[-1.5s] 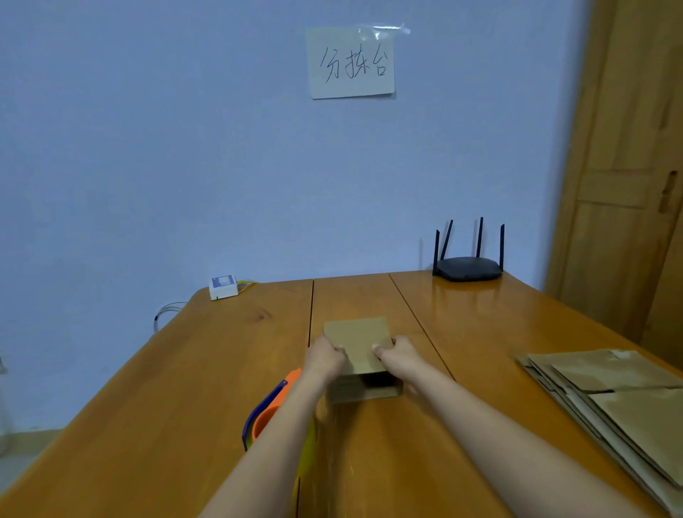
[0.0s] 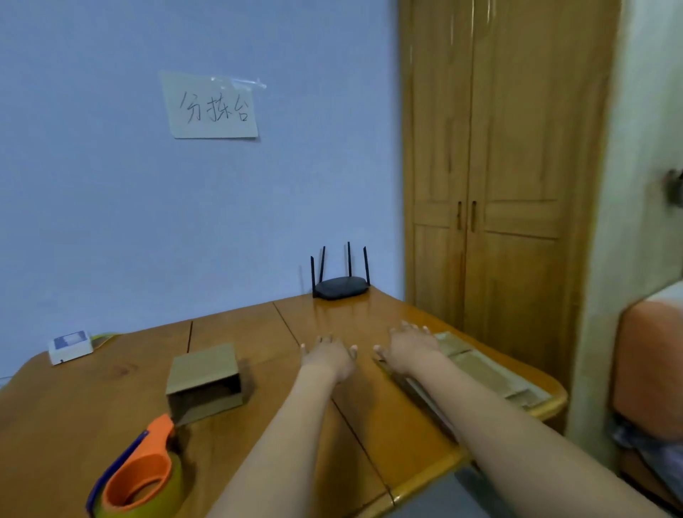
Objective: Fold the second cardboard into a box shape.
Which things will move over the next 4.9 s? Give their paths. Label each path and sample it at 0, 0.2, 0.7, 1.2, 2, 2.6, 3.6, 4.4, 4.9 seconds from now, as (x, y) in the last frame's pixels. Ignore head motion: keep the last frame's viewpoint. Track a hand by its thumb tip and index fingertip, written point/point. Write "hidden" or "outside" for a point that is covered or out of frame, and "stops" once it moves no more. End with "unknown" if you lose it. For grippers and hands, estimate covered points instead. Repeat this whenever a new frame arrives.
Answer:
small brown cardboard box: (470, 366) (470, 366) (470, 366) (464, 369) (296, 360) (285, 417) (283, 422) (276, 431) (273, 434)
left hand: (353, 346)/(338, 336) (408, 348)/(392, 338) (451, 368)/(425, 341) (450, 360)/(411, 319) (274, 371)/(257, 364) (254, 403)/(243, 395) (231, 374)/(217, 368) (228, 387)/(255, 377) (235, 394)/(239, 379)
right hand: (375, 343)/(392, 329) (432, 347)/(448, 333) (482, 365)/(490, 355) (470, 353)/(490, 337) (335, 338)/(342, 332) (317, 377)/(318, 369) (300, 375)/(305, 357) (305, 366)/(300, 356) (291, 373)/(294, 363)

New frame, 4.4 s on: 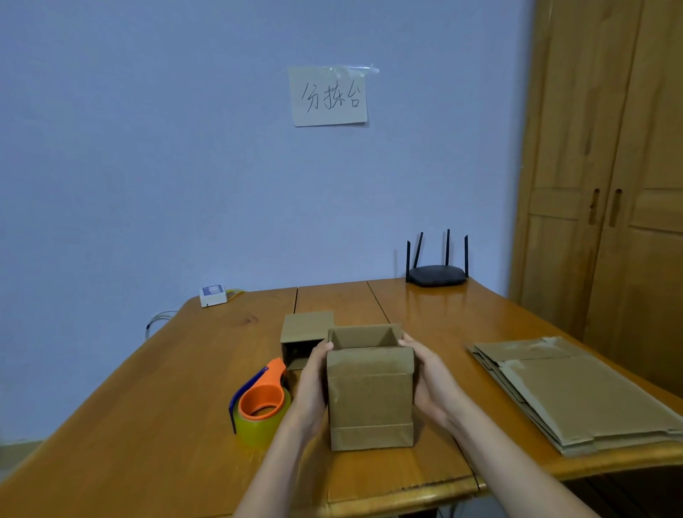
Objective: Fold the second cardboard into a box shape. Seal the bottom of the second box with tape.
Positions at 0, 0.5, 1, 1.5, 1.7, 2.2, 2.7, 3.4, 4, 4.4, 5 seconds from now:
left hand: (330, 343)/(352, 340) (335, 351)/(339, 340) (341, 357)/(336, 337) (333, 356)/(340, 353) (332, 355)/(336, 345) (323, 356)/(339, 354) (331, 356)/(332, 340) (333, 358)/(342, 351) (340, 346)/(349, 342) (339, 342)/(344, 342) (264, 328)/(249, 321)
right hand: (397, 340)/(392, 331) (384, 344)/(386, 337) (384, 358)/(383, 336) (388, 354)/(378, 355) (401, 339)/(378, 351) (384, 350)/(374, 349) (386, 346)/(376, 345) (394, 350)/(381, 346) (399, 339)/(387, 337) (397, 343)/(387, 341) (272, 325)/(287, 314)

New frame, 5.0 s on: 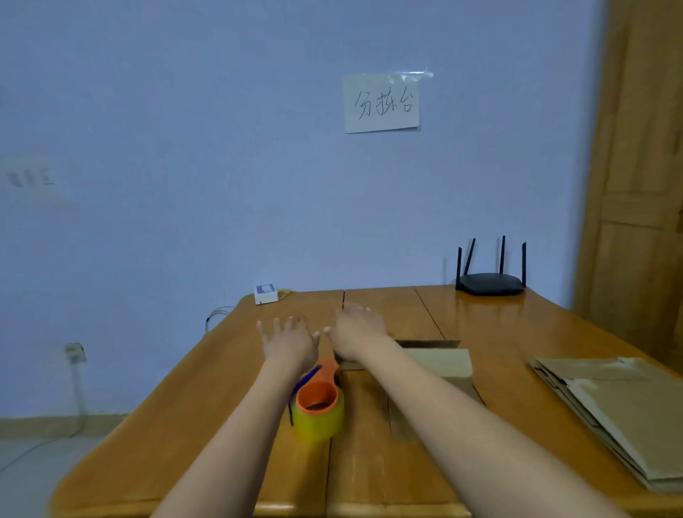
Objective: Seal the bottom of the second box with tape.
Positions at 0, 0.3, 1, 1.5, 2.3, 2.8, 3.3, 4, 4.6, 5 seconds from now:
orange tape dispenser with yellowish tape roll: (317, 399) (317, 399) (299, 383) (279, 381) (285, 389) (284, 375) (275, 375) (280, 365) (286, 361) (286, 357)
left hand: (319, 327)/(304, 320) (304, 375)/(288, 365) (293, 377)/(300, 371) (280, 386)/(295, 382) (281, 397)/(302, 382) (285, 381)/(300, 368) (278, 386)/(291, 373) (273, 357)/(290, 350) (275, 350)/(292, 340) (276, 347)/(292, 330)
right hand: (328, 325)/(341, 315) (318, 366)/(331, 350) (327, 334)/(330, 322) (316, 347)/(325, 345) (330, 343)/(332, 346) (339, 326)/(341, 329) (378, 305)/(376, 308) (377, 303)/(374, 306) (392, 309)/(380, 310) (388, 314)/(378, 314)

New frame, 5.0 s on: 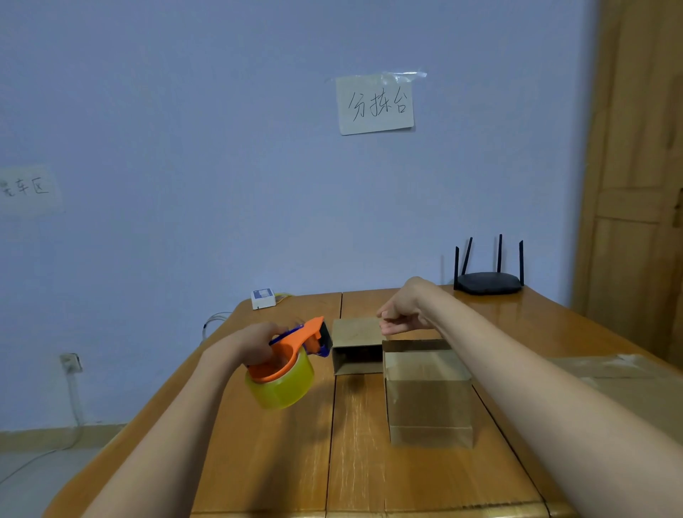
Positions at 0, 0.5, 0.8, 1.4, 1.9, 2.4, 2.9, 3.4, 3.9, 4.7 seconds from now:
orange tape dispenser with yellowish tape roll: (285, 363) (287, 353) (289, 349) (311, 316) (331, 313) (325, 317) (358, 297) (402, 294) (421, 294) (415, 296)
left hand: (274, 353)/(291, 335) (282, 345)/(294, 331) (282, 344)/(288, 330) (296, 309)/(307, 287) (329, 311)/(330, 285) (316, 312)/(325, 288) (339, 280)/(357, 273) (390, 270)/(406, 262) (414, 269)/(428, 262) (407, 274)/(422, 265)
right hand: (388, 317)/(378, 317) (388, 313)/(377, 313) (382, 317)/(379, 315) (409, 308)/(410, 307) (428, 304)/(427, 305) (471, 308)/(471, 310) (494, 350)/(493, 350) (484, 396)/(494, 397) (482, 404)/(490, 401) (464, 399)/(470, 404)

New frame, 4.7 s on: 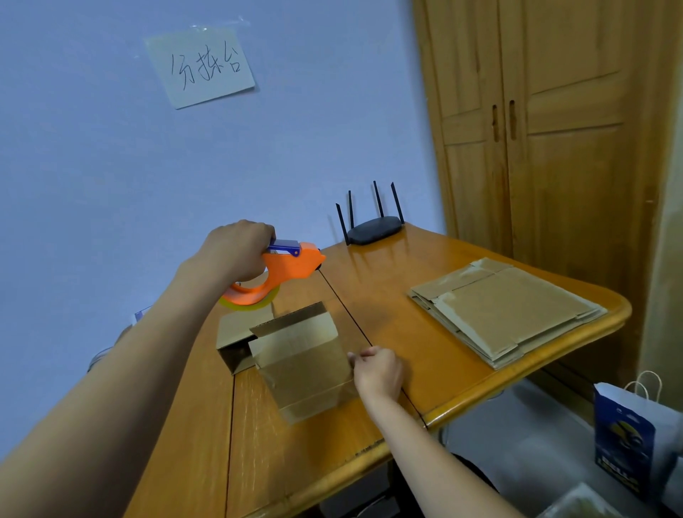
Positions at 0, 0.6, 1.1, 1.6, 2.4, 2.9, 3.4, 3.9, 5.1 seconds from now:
orange tape dispenser with yellowish tape roll: (270, 272) (273, 272) (276, 271) (278, 269) (279, 271) (289, 268) (297, 268) (284, 272) (242, 347)
left hand: (254, 253)/(269, 238) (257, 255)/(273, 239) (262, 254)/(277, 236) (265, 251)/(279, 235) (266, 254)/(277, 237) (273, 248)/(284, 236) (279, 245)/(290, 237) (264, 251)/(277, 241) (227, 331)/(236, 310)
right hand: (352, 352)/(358, 354) (329, 341)/(352, 312) (302, 357)/(333, 313) (305, 367)/(342, 323) (307, 382)/(352, 335) (273, 355)/(281, 341) (295, 340)/(292, 294) (282, 369)/(301, 371) (280, 386)/(309, 355)

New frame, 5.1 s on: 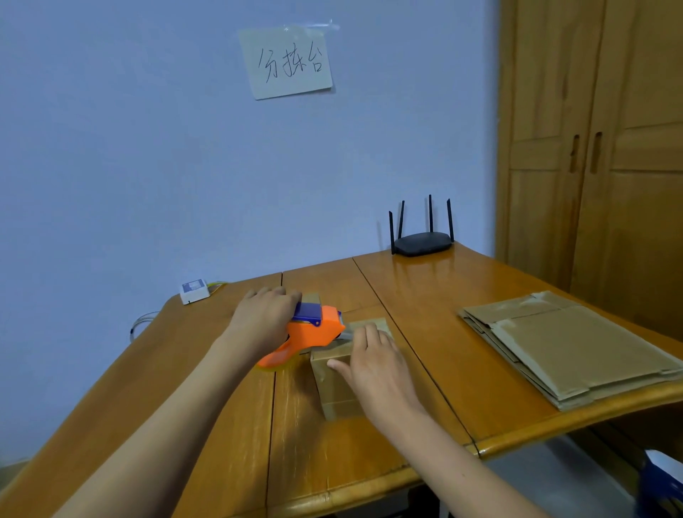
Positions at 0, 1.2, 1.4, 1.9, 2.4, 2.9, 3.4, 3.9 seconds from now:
orange tape dispenser with yellowish tape roll: (300, 334) (299, 329) (297, 338) (299, 341) (294, 341) (245, 343) (258, 376) (272, 380)
left hand: (289, 316)/(298, 298) (294, 317)/(300, 290) (293, 327)/(300, 300) (294, 332)/(299, 303) (288, 332)/(293, 308) (238, 334)/(249, 313) (257, 377)/(257, 355) (272, 382)/(269, 356)
right hand: (332, 380)/(364, 355) (334, 354)/(370, 333) (333, 359)/(365, 346) (324, 361)/(341, 318) (320, 373)/(336, 319) (321, 372)/(334, 318) (314, 368)/(319, 327) (299, 376)/(309, 332)

